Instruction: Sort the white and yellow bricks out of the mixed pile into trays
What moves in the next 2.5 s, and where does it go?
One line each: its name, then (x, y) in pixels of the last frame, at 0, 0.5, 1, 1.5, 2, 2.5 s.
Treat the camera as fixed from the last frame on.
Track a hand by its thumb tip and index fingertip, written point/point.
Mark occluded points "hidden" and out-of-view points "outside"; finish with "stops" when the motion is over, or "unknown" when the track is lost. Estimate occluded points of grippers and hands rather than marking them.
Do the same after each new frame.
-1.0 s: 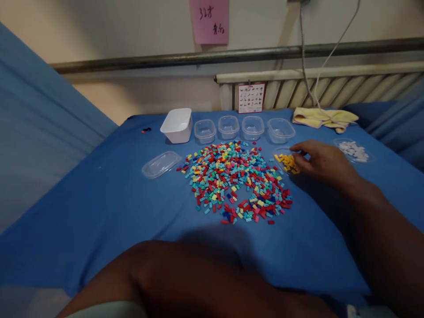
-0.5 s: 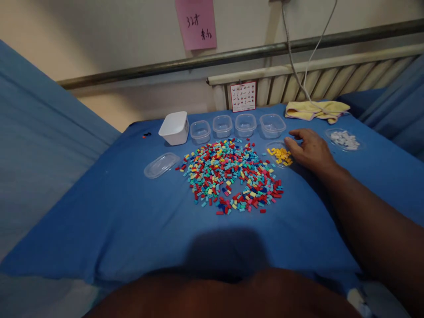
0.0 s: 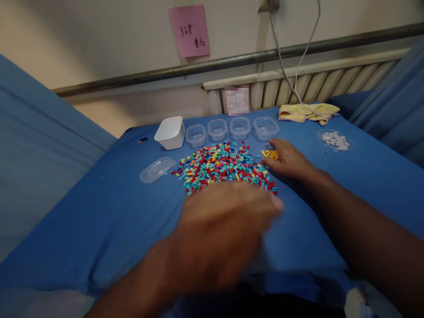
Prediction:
left hand: (256, 238)/(276, 219) (240, 206)/(238, 182) (229, 226)/(234, 201) (235, 181)/(230, 163) (259, 174)/(252, 154) (241, 218)/(237, 187)
right hand: (263, 158)/(266, 142) (258, 156)/(252, 143) (241, 202)/(226, 186) (245, 178)/(237, 165) (249, 167)/(243, 155) (246, 173)/(237, 165)

